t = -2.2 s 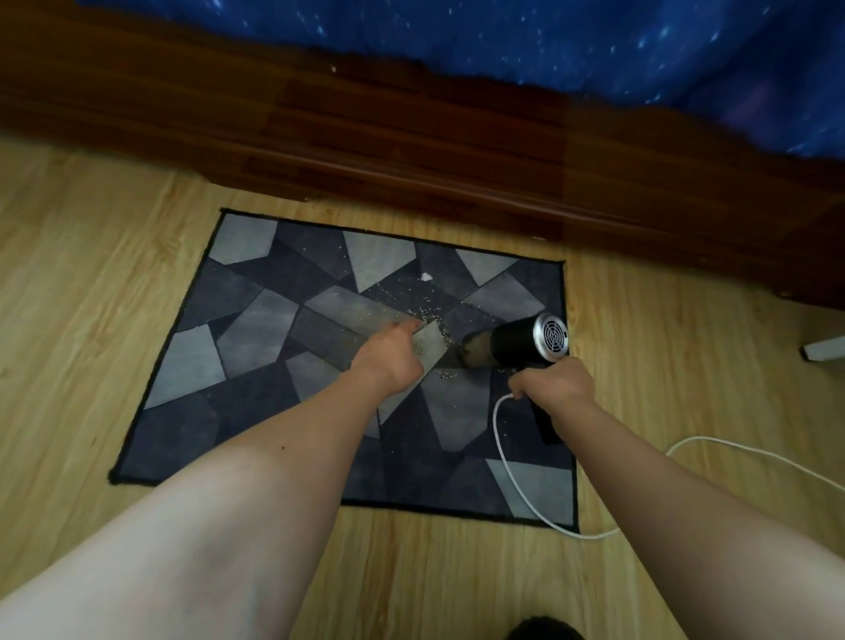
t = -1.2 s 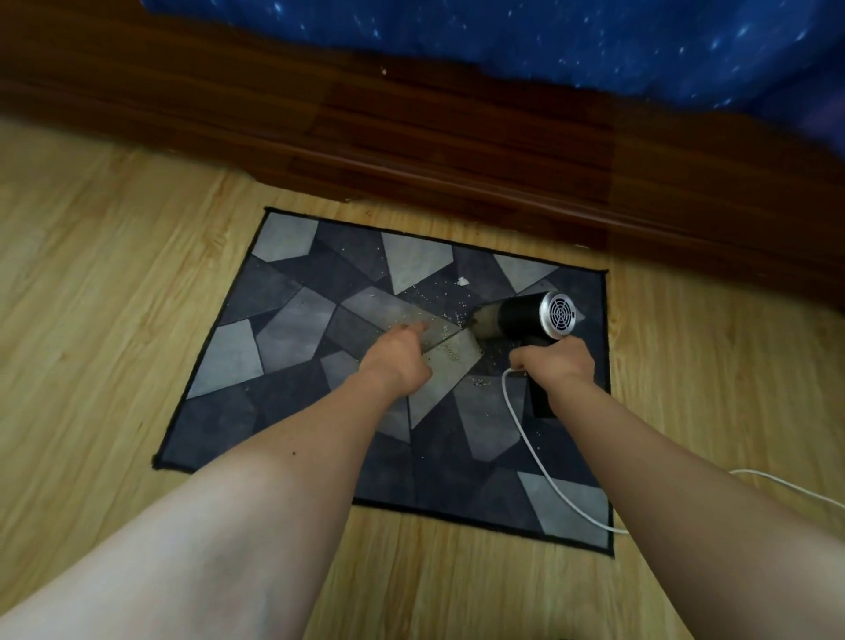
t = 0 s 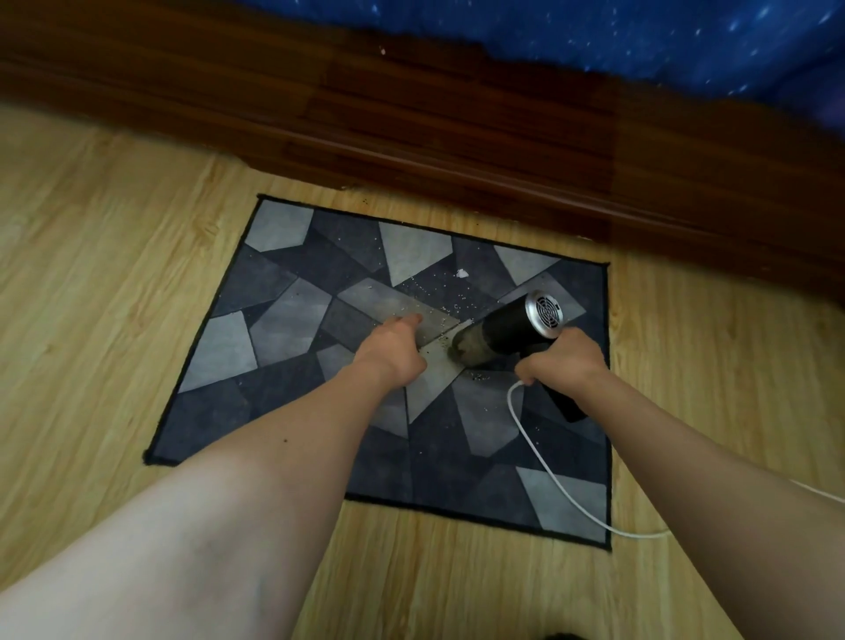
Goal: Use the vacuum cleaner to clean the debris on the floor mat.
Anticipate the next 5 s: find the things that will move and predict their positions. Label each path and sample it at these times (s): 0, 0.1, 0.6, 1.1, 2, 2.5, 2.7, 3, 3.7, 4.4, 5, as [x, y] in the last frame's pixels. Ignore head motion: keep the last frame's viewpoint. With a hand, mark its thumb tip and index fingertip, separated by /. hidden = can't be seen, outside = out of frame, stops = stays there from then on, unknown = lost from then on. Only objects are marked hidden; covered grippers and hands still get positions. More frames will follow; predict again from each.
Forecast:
black handheld vacuum cleaner: [510, 329] [505, 330] [489, 319] [511, 332] [554, 374] [513, 344] [508, 339] [506, 336] [508, 328] [546, 341] [527, 333]
white power cord: [562, 492] [561, 490] [537, 449] [565, 479] [588, 507] [554, 469] [548, 465] [543, 459] [535, 451] [529, 453] [507, 453]
left hand: [416, 358]/[417, 309] [415, 358]/[416, 310] [412, 356]/[414, 307] [416, 388]/[422, 338] [444, 391]/[440, 336] [424, 391]/[424, 336] [420, 391]/[418, 336] [415, 390]/[413, 337] [410, 390]/[408, 336] [442, 334]/[425, 291] [469, 292]/[452, 291]
right hand: [523, 379]/[530, 366] [515, 378]/[522, 366] [486, 360]/[500, 347] [505, 375]/[520, 369] [553, 421]/[563, 411] [498, 387]/[516, 376] [494, 380]/[513, 369] [496, 380]/[513, 369] [493, 369]/[508, 362] [508, 386]/[516, 373] [521, 331]/[491, 355]

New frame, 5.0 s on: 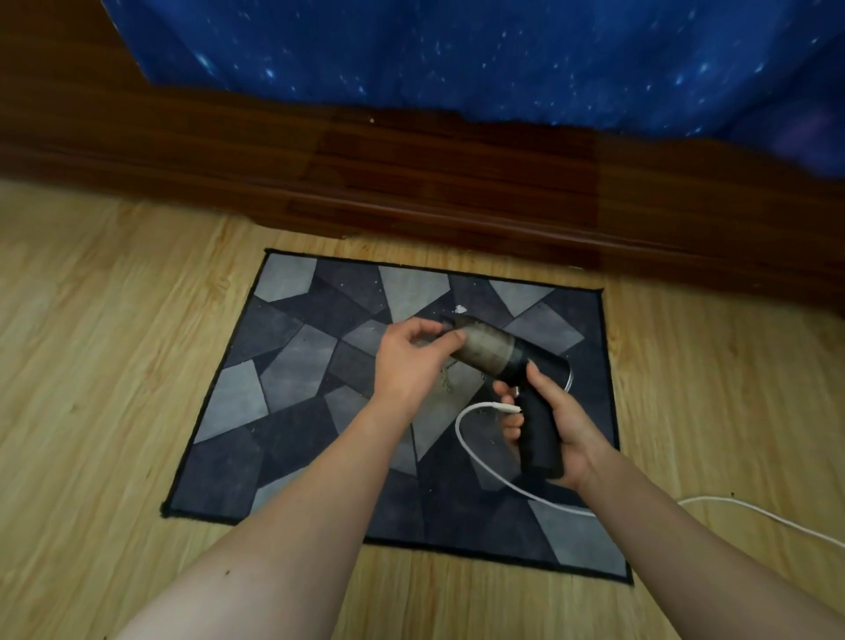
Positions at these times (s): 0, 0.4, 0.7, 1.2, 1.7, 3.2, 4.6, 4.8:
black handheld vacuum cleaner: [523, 366] [527, 360] [527, 360] [532, 357] [540, 355] [504, 379] [490, 375] [491, 381]
white power cord: [512, 487] [514, 489] [513, 489] [518, 491] [524, 490] [536, 541] [546, 533] [547, 535]
left hand: [464, 330]/[449, 330] [485, 347]/[471, 337] [486, 349]/[476, 340] [490, 345]/[484, 338] [494, 344]/[490, 336] [409, 363]/[410, 369] [396, 377]/[402, 375] [399, 377]/[406, 377]
right hand: [517, 364]/[490, 389] [526, 361]/[502, 392] [525, 361]/[505, 394] [527, 359]/[509, 391] [528, 362]/[515, 389] [504, 421]/[511, 413] [494, 412]/[509, 412] [498, 418]/[511, 421]

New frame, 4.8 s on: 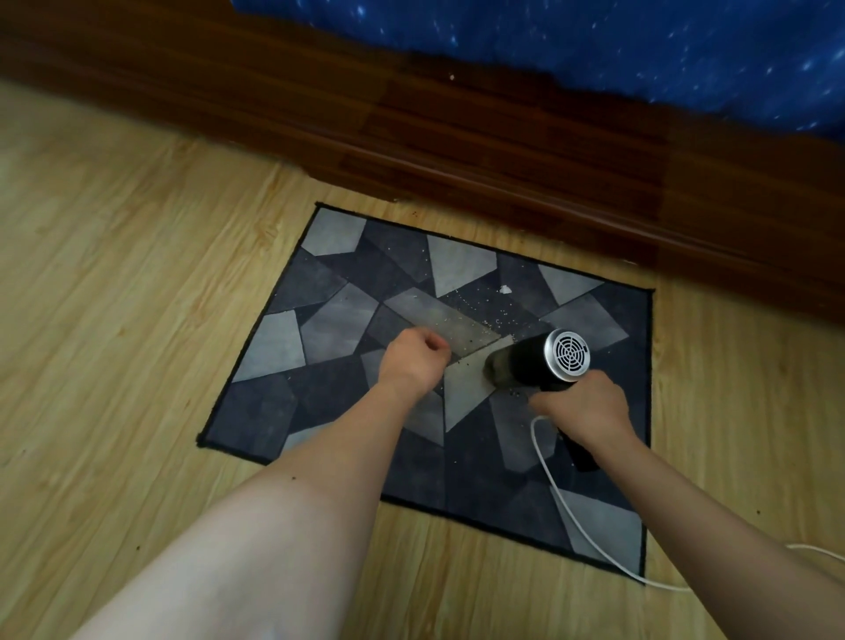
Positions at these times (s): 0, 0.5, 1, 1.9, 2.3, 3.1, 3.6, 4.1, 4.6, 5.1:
black handheld vacuum cleaner: [535, 363] [544, 342] [542, 366] [525, 302] [537, 281] [558, 281] [520, 276] [463, 257] [456, 267] [474, 296]
white power cord: [574, 520] [572, 500] [583, 517] [557, 446] [562, 437] [569, 442] [560, 422] [508, 381] [507, 385] [528, 408]
left hand: [442, 347]/[447, 348] [443, 349]/[449, 350] [446, 351]/[452, 352] [453, 353]/[451, 307] [451, 346]/[450, 301] [455, 348]/[453, 303] [433, 321]/[427, 279] [404, 313]/[395, 276] [392, 319]/[381, 277] [408, 326]/[400, 283]
right hand: [536, 401]/[551, 405] [536, 381]/[546, 378] [545, 408]/[555, 407] [516, 330]/[531, 330] [525, 308]/[540, 308] [541, 319]/[551, 309] [509, 313]/[516, 308] [457, 292]/[466, 287] [454, 310]/[461, 300] [477, 338]/[483, 325]

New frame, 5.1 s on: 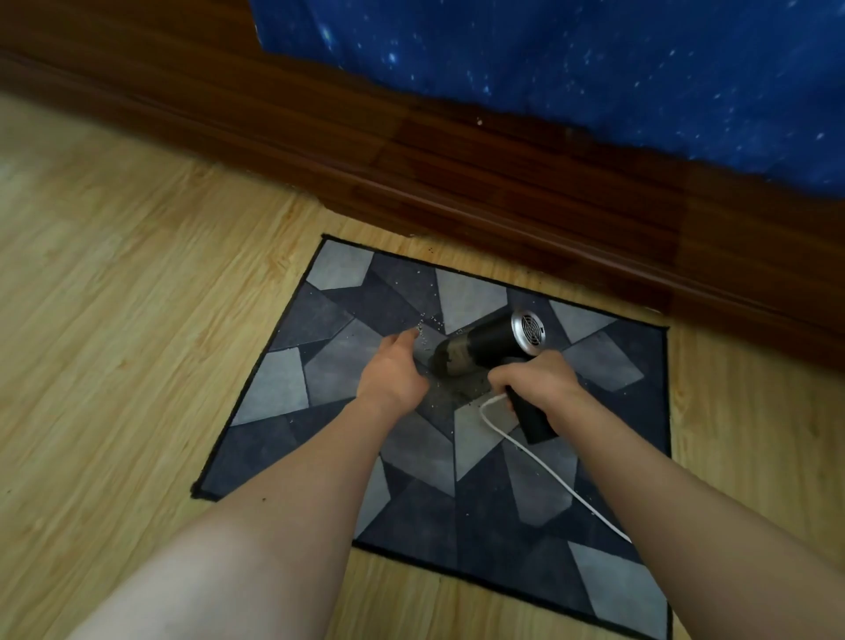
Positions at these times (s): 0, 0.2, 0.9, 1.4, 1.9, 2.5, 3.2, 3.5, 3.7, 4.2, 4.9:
black handheld vacuum cleaner: [494, 344] [504, 353] [612, 348] [591, 336] [595, 339] [591, 366] [613, 397] [644, 429] [641, 429] [608, 418] [696, 473]
white power cord: [551, 471] [561, 483] [584, 493] [580, 475] [580, 477] [585, 516] [598, 553] [624, 604] [622, 603] [601, 576] outside
left hand: [423, 372]/[416, 325] [426, 378]/[419, 328] [455, 376]/[447, 332] [457, 377]/[449, 327] [455, 375]/[451, 326] [482, 390]/[475, 338] [506, 410]/[497, 355] [534, 431]/[526, 374] [531, 434]/[526, 378] [522, 429]/[517, 380] [555, 458]/[555, 405]
right hand: [496, 390]/[502, 376] [505, 398]/[512, 385] [581, 365]/[594, 371] [564, 360]/[575, 362] [568, 360]/[576, 359] [573, 400]/[578, 395] [596, 428]/[595, 429] [627, 464]/[633, 465] [622, 461]/[624, 460] [590, 449]/[589, 448] [670, 502]/[669, 502]

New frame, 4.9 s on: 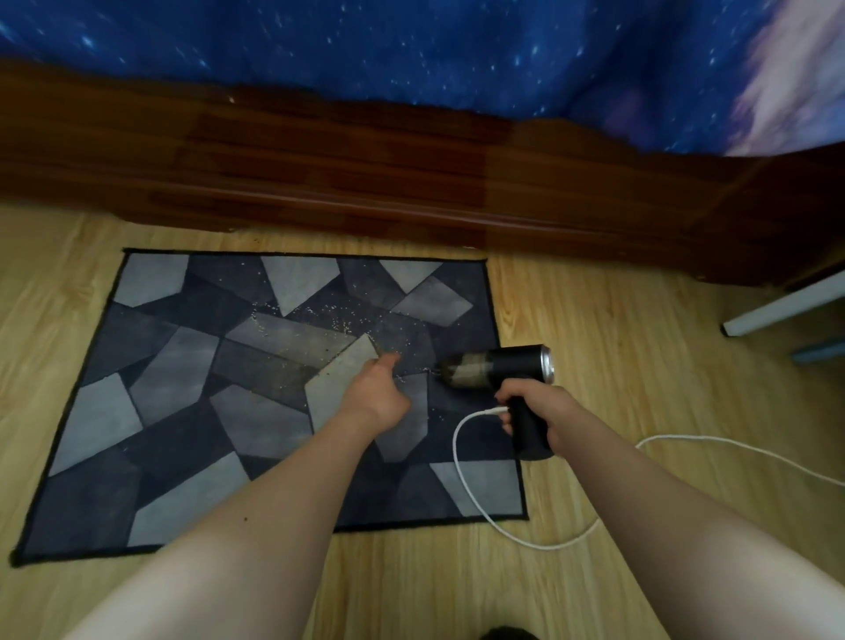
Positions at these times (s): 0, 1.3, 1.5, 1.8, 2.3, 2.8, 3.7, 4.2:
black handheld vacuum cleaner: [510, 369] [431, 337] [427, 334] [412, 340] [379, 325] [341, 321] [288, 308] [272, 299]
white power cord: [515, 540] [452, 474] [449, 470] [438, 462] [404, 433] [371, 422] [319, 409] [295, 401]
left hand: [400, 396]/[396, 351] [353, 383]/[341, 342] [342, 385]/[326, 340] [336, 395]/[319, 352] [298, 388]/[279, 342] [268, 383]/[247, 342] [214, 365]/[195, 322] [216, 365]/[199, 326]
right hand: [494, 400]/[497, 401] [415, 372]/[425, 371] [413, 371]/[422, 368] [401, 377]/[411, 371] [367, 363]/[379, 357] [332, 360]/[342, 355] [273, 345]/[288, 338] [250, 334]/[272, 330]

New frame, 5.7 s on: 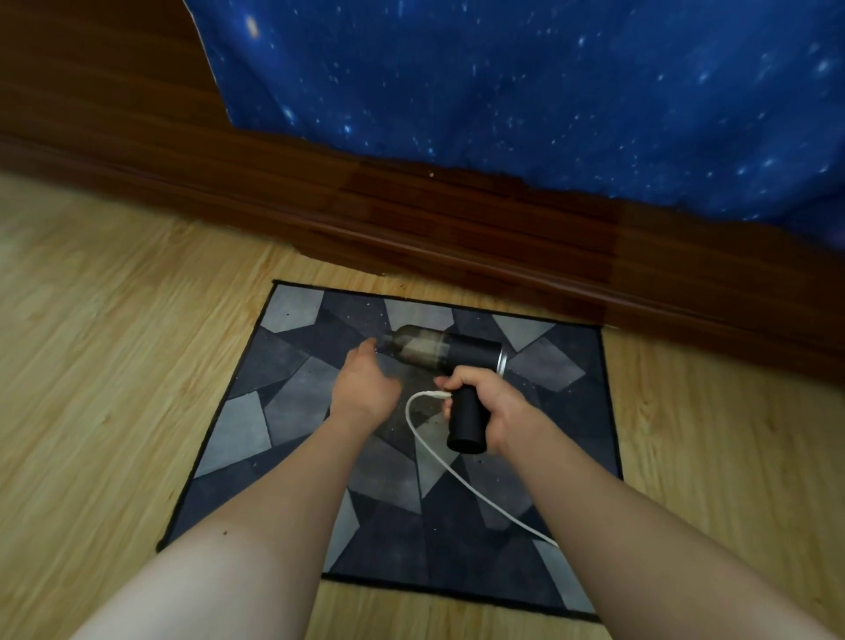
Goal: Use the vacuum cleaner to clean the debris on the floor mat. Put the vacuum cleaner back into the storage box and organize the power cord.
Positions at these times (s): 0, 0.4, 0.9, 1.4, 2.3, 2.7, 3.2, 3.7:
black handheld vacuum cleaner: [458, 356] [497, 330] [720, 285] hidden hidden hidden hidden hidden
white power cord: [465, 484] [492, 473] [665, 434] hidden hidden hidden hidden hidden
left hand: [395, 377]/[375, 338] [429, 335]/[405, 306] [572, 279]/[546, 240] unknown
right hand: [440, 392]/[432, 389] [476, 371]/[468, 367] [682, 357]/[671, 334] unknown

